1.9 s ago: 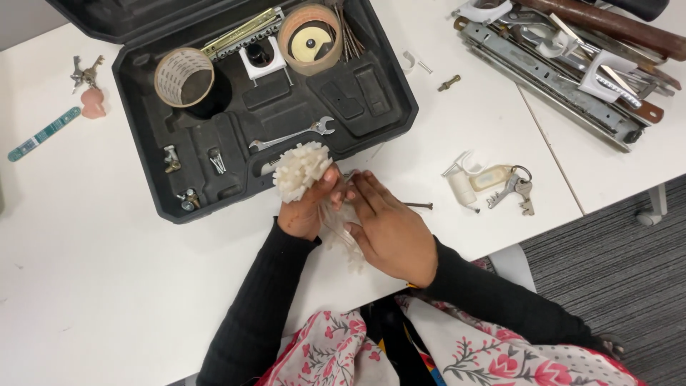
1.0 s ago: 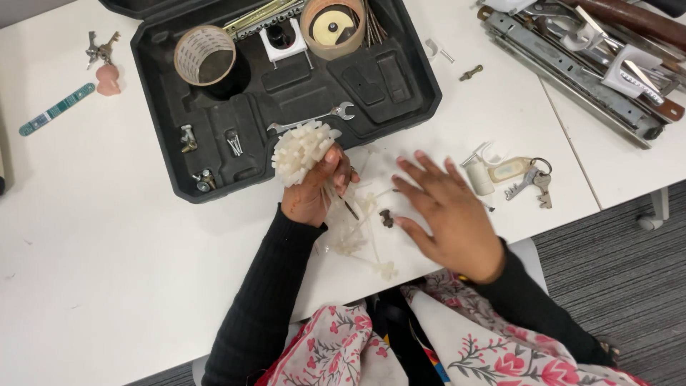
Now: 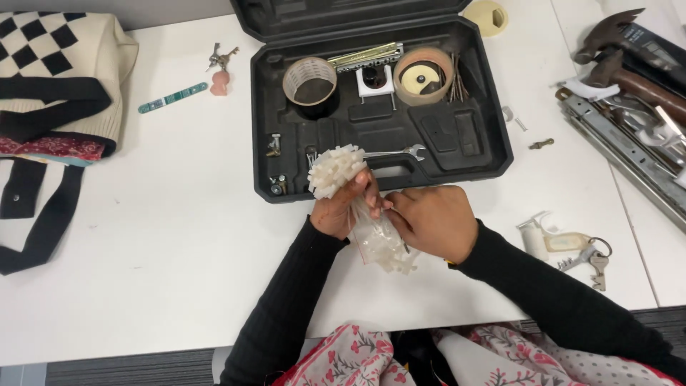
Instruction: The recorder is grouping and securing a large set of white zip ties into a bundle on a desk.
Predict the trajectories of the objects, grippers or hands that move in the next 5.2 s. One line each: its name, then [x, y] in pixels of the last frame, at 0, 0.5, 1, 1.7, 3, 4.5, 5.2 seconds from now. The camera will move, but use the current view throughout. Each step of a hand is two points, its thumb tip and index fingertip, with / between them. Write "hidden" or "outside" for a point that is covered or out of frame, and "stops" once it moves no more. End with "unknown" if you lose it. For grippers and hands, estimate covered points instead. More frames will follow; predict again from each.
bundle of white zip ties: [339, 177] [336, 169] [330, 169] [347, 183] [353, 185] [374, 195] [371, 195]
small clear plastic bag: [377, 236] [426, 214] hidden hidden hidden [451, 206] [451, 206]
long brass metal strip: [364, 55] [364, 55] [364, 55] [364, 55] [364, 55] [364, 55] [347, 35]
white zip tie: hidden hidden [393, 206] [387, 155] [396, 179] [396, 198] hidden
left hand: [361, 173]/[368, 181] [361, 166]/[370, 179] [356, 169]/[360, 178] [374, 183]/[383, 190] [380, 182]/[389, 180] [395, 200]/[394, 213] [394, 196]/[377, 221]
right hand: [391, 216]/[396, 207] [433, 214]/[437, 208] [405, 204]/[403, 195] [415, 214]/[419, 208] [411, 189]/[405, 193] [387, 24]/[388, 16] [403, 23]/[404, 22]

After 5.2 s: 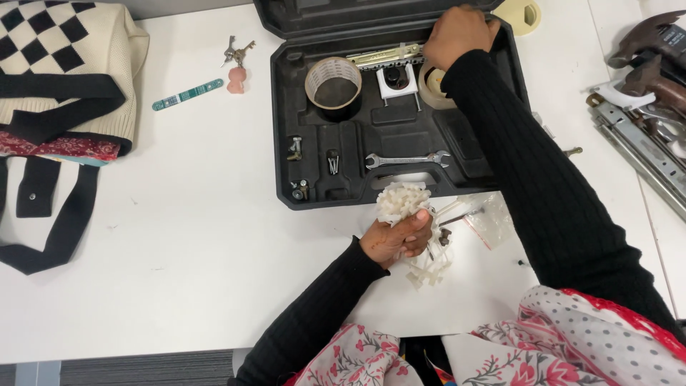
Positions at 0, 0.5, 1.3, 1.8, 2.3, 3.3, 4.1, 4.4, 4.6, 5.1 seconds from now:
bundle of white zip ties: [404, 208] [408, 209] [395, 202] [415, 224] [407, 215] [388, 193] [414, 209] [403, 202] [401, 199] [408, 212]
white zip tie: hidden hidden hidden hidden hidden [423, 243] [456, 195] [467, 197] [438, 219] [433, 225]
left hand: [427, 211]/[408, 234] [429, 213]/[413, 235] [425, 220]/[428, 212] [436, 247]/[438, 242] [432, 252]/[435, 246] [409, 195]/[399, 215] [441, 228]/[431, 229] [429, 213]/[424, 212] [419, 210]/[425, 208] [433, 237]/[442, 216]
right hand: [438, 45]/[439, 44] [411, 53]/[417, 45] [451, 210]/[446, 195] [420, 233]/[405, 215] [416, 245]/[392, 234] [448, 261]/[446, 256] [460, 199]/[442, 180] [484, 176]/[482, 145] [456, 213]/[458, 206] [429, 230]/[435, 212]

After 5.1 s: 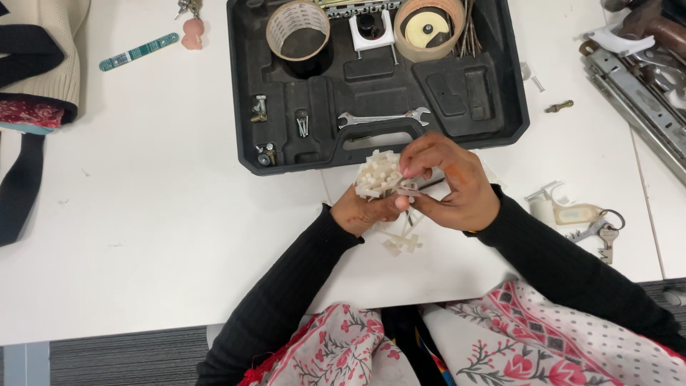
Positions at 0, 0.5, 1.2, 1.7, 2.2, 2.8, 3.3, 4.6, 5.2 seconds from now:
bundle of white zip ties: [381, 177] [381, 174] [388, 172] [385, 170] [324, 144] [344, 152] [364, 165] [378, 168] [309, 141]
white zip tie: [407, 190] [404, 186] [411, 172] [409, 173] hidden hidden hidden hidden hidden
white zip tie: hidden hidden hidden hidden [369, 202] [389, 185] [389, 174] [402, 177] hidden
left hand: [407, 202]/[418, 180] [411, 203]/[414, 176] [407, 197]/[413, 184] [405, 191]/[409, 181] [347, 144]/[346, 160] [370, 159]/[370, 171] [397, 182]/[391, 161] [399, 177]/[407, 184] [315, 148]/[340, 164]
right hand: [403, 196]/[409, 176] [408, 196]/[403, 186] [400, 187]/[413, 178] [415, 181]/[406, 181] [387, 189]/[388, 178] [401, 188]/[386, 177] [411, 177]/[420, 153] [401, 182]/[418, 176] [390, 194]/[398, 186]

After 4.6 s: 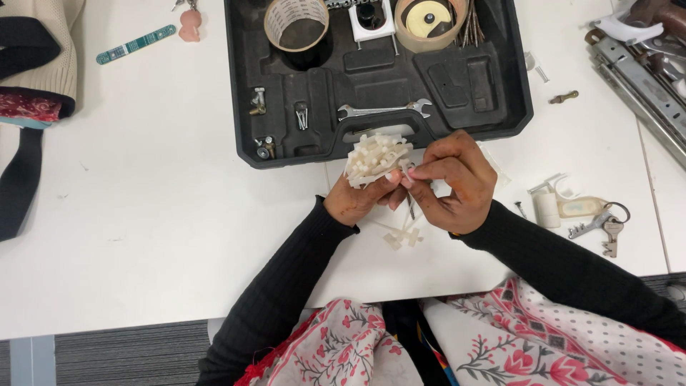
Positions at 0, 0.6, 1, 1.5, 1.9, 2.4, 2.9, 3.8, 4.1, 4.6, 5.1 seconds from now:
bundle of white zip ties: [377, 163] [306, 136] [317, 138] [337, 139] [360, 151] [347, 149] [349, 150] [391, 174] [377, 160] [393, 173] [355, 157]
white zip tie: hidden [366, 203] [368, 202] [397, 177] [409, 178] [397, 157] [400, 157] [460, 137] [458, 142] [402, 188] hidden
left hand: [399, 171]/[406, 179] [312, 142]/[338, 159] [349, 160]/[346, 148] [359, 145]/[362, 164] [384, 156]/[392, 168] [382, 156]/[385, 155] [378, 157]/[382, 151] [399, 202]/[407, 181] [404, 187]/[408, 170] [418, 213]/[425, 177] [413, 227]/[420, 225]
right hand: [400, 177]/[417, 170] [389, 190]/[397, 181] [396, 206]/[397, 197] [418, 175]/[424, 179] [408, 193]/[422, 197] [412, 157]/[415, 152] [410, 175]/[410, 150] [507, 107]/[498, 111] [503, 106]/[495, 102] [401, 191]/[401, 183] [396, 225]/[366, 202]

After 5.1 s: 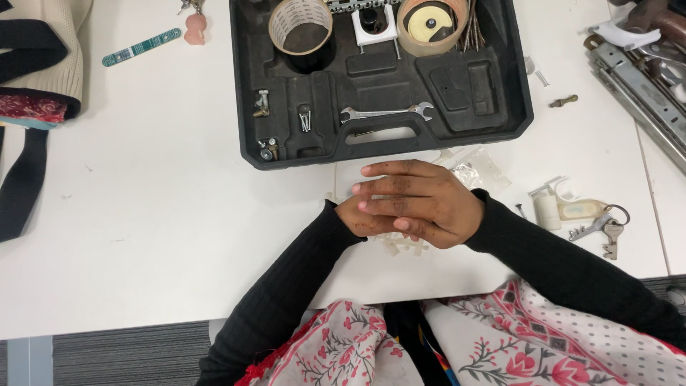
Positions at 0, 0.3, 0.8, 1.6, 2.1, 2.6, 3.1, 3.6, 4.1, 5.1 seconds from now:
bundle of white zip ties: [354, 159] [329, 149] [283, 129] [299, 140] [334, 156] [332, 154] [350, 160] [317, 150] [354, 158] [375, 162]
white zip tie: hidden hidden [340, 197] [383, 202] [383, 166] [379, 171] [392, 162] [368, 189] [387, 191] [413, 169]
left hand: [412, 228]/[418, 227] [407, 228]/[414, 216] [302, 123]/[305, 148] [321, 130]/[334, 148] [378, 170]/[377, 156] [379, 165]/[364, 160] [386, 171]/[380, 158] [360, 163]/[344, 155] [390, 178]/[393, 165] [405, 181]/[400, 173]
right hand: [394, 225]/[364, 203] [392, 227]/[365, 210] [371, 205]/[345, 195] [402, 177]/[399, 160] [401, 168]/[400, 156] [419, 142]/[386, 163] [392, 179]/[392, 174] [385, 218]/[384, 213] [404, 176]/[401, 164] [454, 147]/[439, 134]

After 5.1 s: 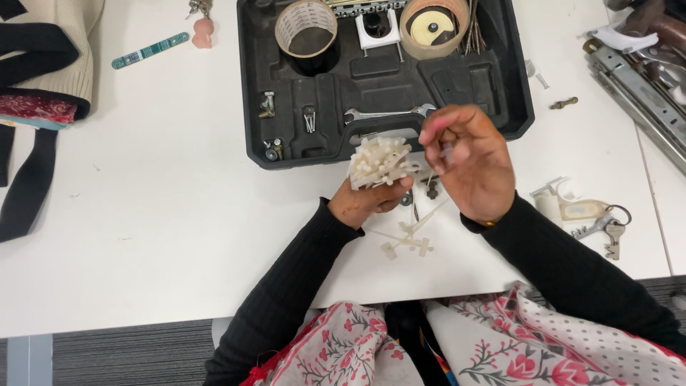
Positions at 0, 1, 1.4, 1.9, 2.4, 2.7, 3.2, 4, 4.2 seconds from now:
bundle of white zip ties: [382, 165] [366, 159] [374, 161] [373, 161] [371, 167] [375, 170] [378, 167] [388, 174] [385, 174]
white zip tie: [420, 172] [391, 195] [393, 197] [399, 194] [407, 166] [411, 171] [415, 167] [408, 186] [403, 190]
left hand: [411, 184]/[406, 176] [399, 184]/[396, 177] [402, 183]/[406, 177] [400, 182]/[405, 179] [409, 186]/[404, 164] [405, 187]/[405, 161] [410, 184]/[411, 161] [401, 202]/[413, 189] [407, 209]/[419, 184]
right hand: [460, 150]/[446, 137] [410, 181]/[399, 162] [413, 186]/[417, 166] [418, 178]/[420, 169] [407, 177]/[417, 153] [417, 170]/[427, 152] [426, 159]/[431, 146] [406, 199]/[415, 190] [407, 196]/[413, 188]

